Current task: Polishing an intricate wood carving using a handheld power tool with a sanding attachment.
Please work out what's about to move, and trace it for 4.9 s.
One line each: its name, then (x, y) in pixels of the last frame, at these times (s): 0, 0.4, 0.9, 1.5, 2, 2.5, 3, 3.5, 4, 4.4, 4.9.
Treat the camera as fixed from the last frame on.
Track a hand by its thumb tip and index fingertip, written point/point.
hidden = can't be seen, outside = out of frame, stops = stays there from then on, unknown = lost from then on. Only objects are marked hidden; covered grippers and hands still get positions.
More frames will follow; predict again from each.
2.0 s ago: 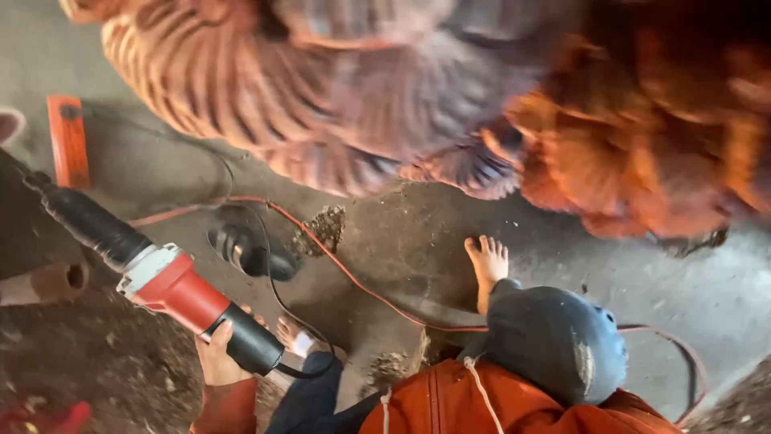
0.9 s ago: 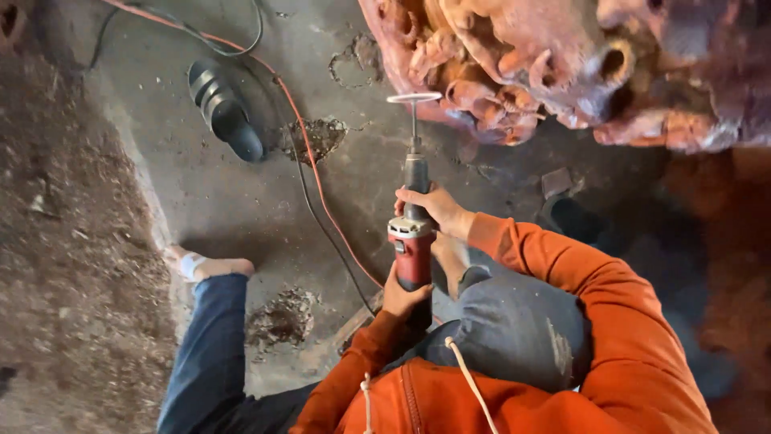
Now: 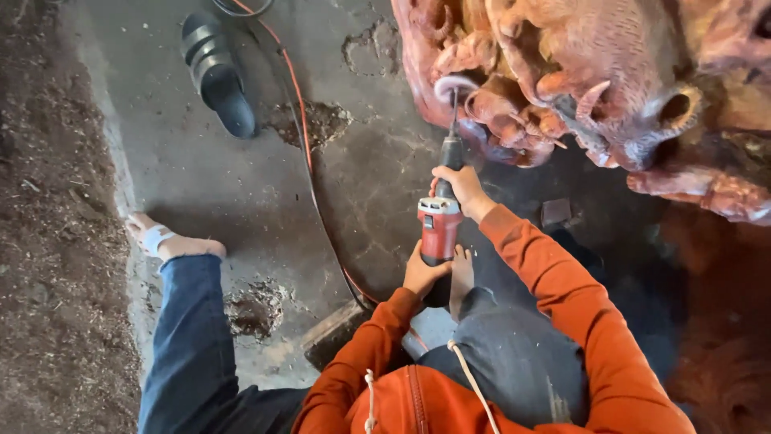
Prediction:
red and black die grinder with sanding disc: (440, 217) (442, 206) (439, 213) (435, 209) (434, 204) (441, 186) (447, 195) (450, 206) (466, 192) (455, 210) (458, 217)
left hand: (461, 264)/(440, 244) (463, 254)/(443, 234) (464, 257)/(442, 236) (463, 252)/(440, 231) (466, 244)/(447, 230) (471, 228)/(452, 217) (477, 237)/(460, 227) (483, 246)/(462, 241) (506, 239)/(481, 233) (486, 245)/(467, 239) (492, 251)/(471, 240)
right hand: (432, 169)/(437, 189) (432, 160)/(438, 177) (427, 167)/(431, 186) (422, 162)/(427, 179) (414, 160)/(421, 163) (422, 139)/(429, 144) (428, 150)/(435, 152) (427, 166)/(435, 168) (441, 149)/(452, 149) (433, 171)/(441, 169) (437, 177)/(443, 175)

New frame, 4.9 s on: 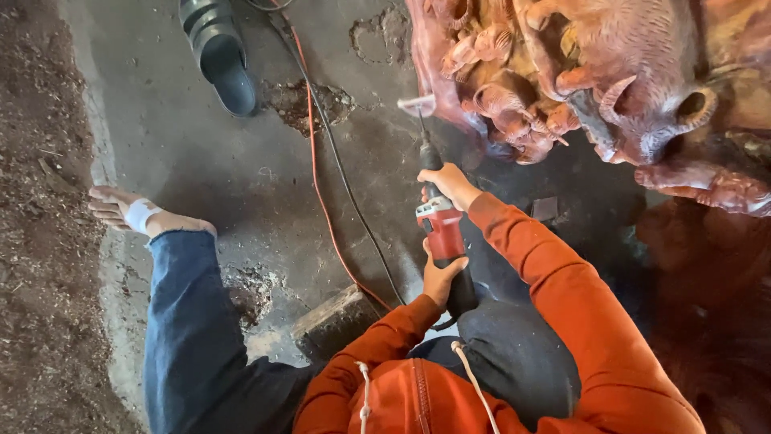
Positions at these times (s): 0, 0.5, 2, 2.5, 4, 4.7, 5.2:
red and black die grinder with sanding disc: (440, 219) (432, 217) (433, 231) (437, 227) (432, 237) stops
left hand: (474, 253)/(453, 243) (466, 257)/(446, 245) (461, 280)/(434, 251) (464, 276)/(434, 247) (458, 281)/(436, 266) (453, 275)/(432, 261) (453, 283)/(430, 265)
right hand: (419, 179)/(425, 178) (411, 178)/(417, 178) (426, 183)/(428, 196) (431, 180)/(435, 189) (421, 195)/(426, 200) (420, 191)/(425, 195) (425, 195)/(428, 203)

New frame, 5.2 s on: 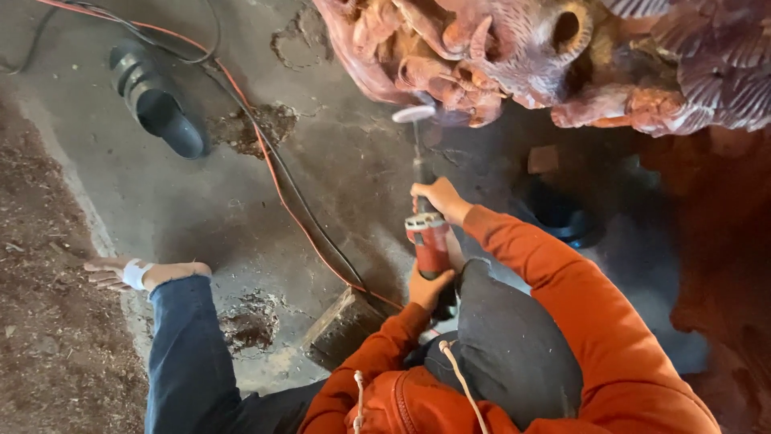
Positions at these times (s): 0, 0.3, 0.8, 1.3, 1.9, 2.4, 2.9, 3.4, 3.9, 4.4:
red and black die grinder with sanding disc: (428, 231) (427, 231) (416, 232) (404, 220) (389, 188) (388, 181) (390, 182) (389, 187) (379, 181) (377, 179)
left hand: (460, 271)/(436, 257) (458, 268)/(434, 255) (453, 267)/(425, 253) (444, 255)/(420, 240) (432, 223)/(407, 213) (428, 218)/(404, 208) (432, 218)/(408, 211) (436, 220)/(412, 212) (416, 226)/(394, 211) (421, 219)/(391, 208)
right hand: (409, 192)/(415, 198) (410, 191)/(415, 201) (391, 195)/(398, 196) (380, 183)/(386, 184) (357, 146)/(364, 143) (358, 135)/(364, 137) (361, 136)/(366, 136) (355, 146)/(362, 142) (352, 132)/(355, 138) (348, 129)/(354, 128)

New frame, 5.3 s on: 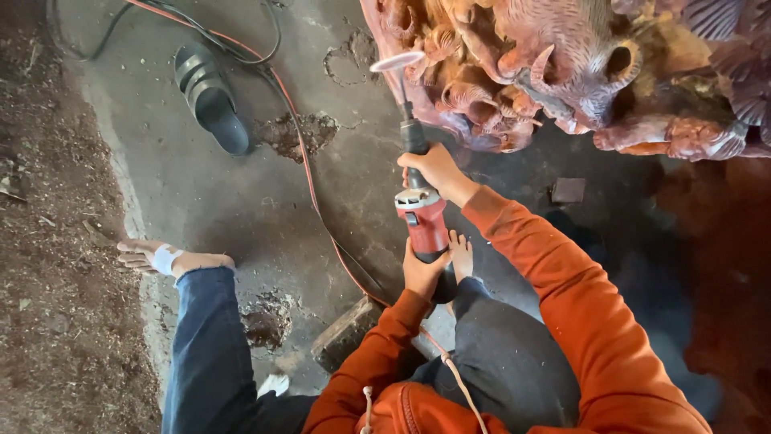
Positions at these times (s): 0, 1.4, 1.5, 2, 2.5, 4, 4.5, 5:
red and black die grinder with sanding disc: (420, 209) (432, 231) (431, 230) (431, 233) (435, 248) (440, 261) (438, 253) (427, 239)
left hand: (456, 250)/(430, 235) (461, 275)/(435, 251) (461, 274)/(436, 252) (458, 276)/(433, 256) (459, 290)/(437, 275) (466, 300)/(444, 288) (464, 295)/(443, 282) (461, 276)/(437, 261)
right hand: (400, 162)/(406, 164) (418, 177)/(426, 188) (418, 175)/(423, 188) (418, 179)/(422, 189) (425, 198)/(429, 206) (428, 213)/(431, 220) (426, 207)/(430, 213) (408, 188)/(413, 192)

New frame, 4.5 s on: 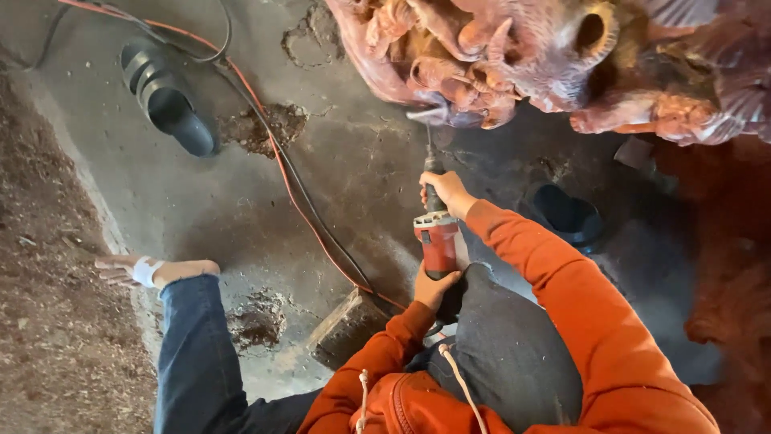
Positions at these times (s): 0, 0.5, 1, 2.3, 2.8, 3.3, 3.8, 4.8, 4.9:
red and black die grinder with sanding disc: (436, 229) (423, 215) (429, 219) (419, 214) (439, 184) (460, 179) (475, 178) (479, 177) (466, 172)
left hand: (466, 271)/(444, 258) (461, 251)/(436, 237) (460, 255)/(438, 242) (457, 249)/(436, 237) (472, 217)/(437, 220) (514, 200)/(503, 206) (528, 203)/(516, 210) (530, 201)/(522, 211) (514, 198)/(508, 206)
right hand: (419, 182)/(424, 188) (398, 164)/(404, 167) (408, 169)/(412, 174) (386, 170)/(393, 173) (395, 151)/(409, 148) (415, 148)/(432, 144) (429, 147)/(443, 144) (440, 149)/(455, 146) (424, 147)/(439, 142)

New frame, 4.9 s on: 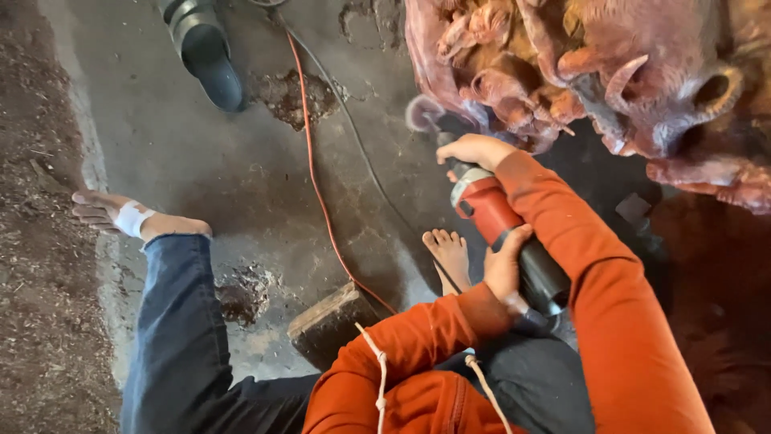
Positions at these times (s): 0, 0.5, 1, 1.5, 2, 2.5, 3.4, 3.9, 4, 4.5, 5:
red and black die grinder with sanding disc: (479, 195) (485, 195) (480, 189) (447, 184) (442, 188) (422, 153) (427, 140) (419, 138) (416, 137) (409, 122) (406, 143)
left hand: (529, 227)/(515, 235) (535, 222)/(520, 233) (530, 217)/(513, 228) (487, 231)/(464, 224) (483, 234)/(460, 228) (437, 197)/(409, 172) (435, 190)/(410, 163) (417, 190)/(397, 159) (415, 187)/(395, 157) (410, 175)/(391, 144) (402, 191)/(383, 158)
right hand: (441, 164)/(453, 163) (446, 164)/(458, 162) (443, 157)/(454, 159) (425, 129)/(432, 130) (421, 133)/(429, 135) (422, 89)/(423, 106) (437, 75)/(438, 87) (438, 79)/(438, 82) (437, 76)/(438, 82) (430, 53)/(432, 59) (431, 84)/(432, 87)

